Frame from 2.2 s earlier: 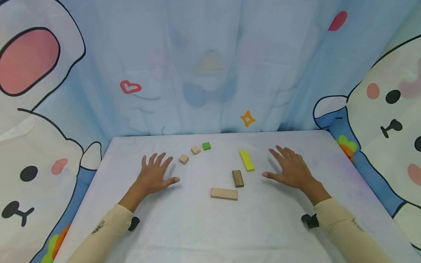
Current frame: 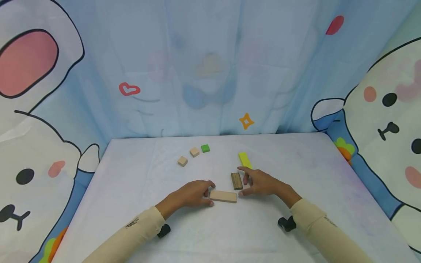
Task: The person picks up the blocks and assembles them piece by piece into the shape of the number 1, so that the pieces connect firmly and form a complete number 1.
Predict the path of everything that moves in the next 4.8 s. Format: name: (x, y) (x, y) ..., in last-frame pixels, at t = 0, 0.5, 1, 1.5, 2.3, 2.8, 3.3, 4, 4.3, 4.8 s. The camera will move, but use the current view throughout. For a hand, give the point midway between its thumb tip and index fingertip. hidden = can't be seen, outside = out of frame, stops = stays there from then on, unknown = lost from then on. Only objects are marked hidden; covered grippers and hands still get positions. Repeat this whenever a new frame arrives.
dark brown wooden block: (237, 180) (236, 181) (236, 181) (235, 181) (235, 181) (235, 180) (237, 177) (235, 177) (233, 176) (228, 176)
right hand: (249, 180) (247, 180) (247, 181) (247, 181) (247, 180) (247, 179) (248, 177) (247, 176) (245, 176) (240, 176)

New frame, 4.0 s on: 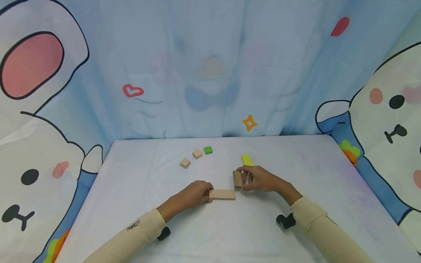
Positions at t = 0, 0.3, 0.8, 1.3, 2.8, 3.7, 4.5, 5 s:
dark brown wooden block: (237, 179) (236, 178) (231, 178) (229, 178) (223, 178) (222, 180) stops
right hand: (250, 178) (248, 178) (243, 178) (241, 178) (235, 178) stops

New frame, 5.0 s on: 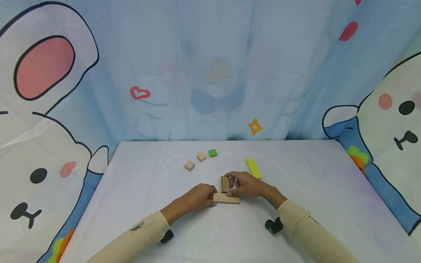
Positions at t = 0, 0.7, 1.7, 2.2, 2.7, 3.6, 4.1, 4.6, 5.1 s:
right hand: (237, 183) (237, 184) (237, 184) (236, 184) (236, 184) (236, 183) (236, 182) (238, 180) (246, 174)

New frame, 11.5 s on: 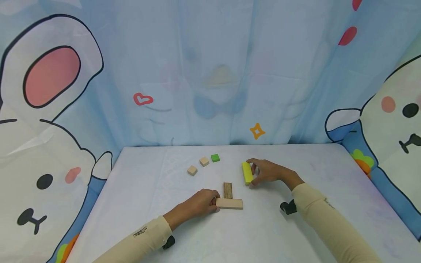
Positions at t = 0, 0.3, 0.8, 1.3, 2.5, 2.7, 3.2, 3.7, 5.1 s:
long yellow block: (247, 173) (246, 173) (242, 171) (239, 170) (233, 170) (232, 170) (230, 170) (229, 171) (227, 172)
right hand: (258, 172) (257, 171) (253, 170) (250, 169) (243, 169) (243, 169) (241, 169) stops

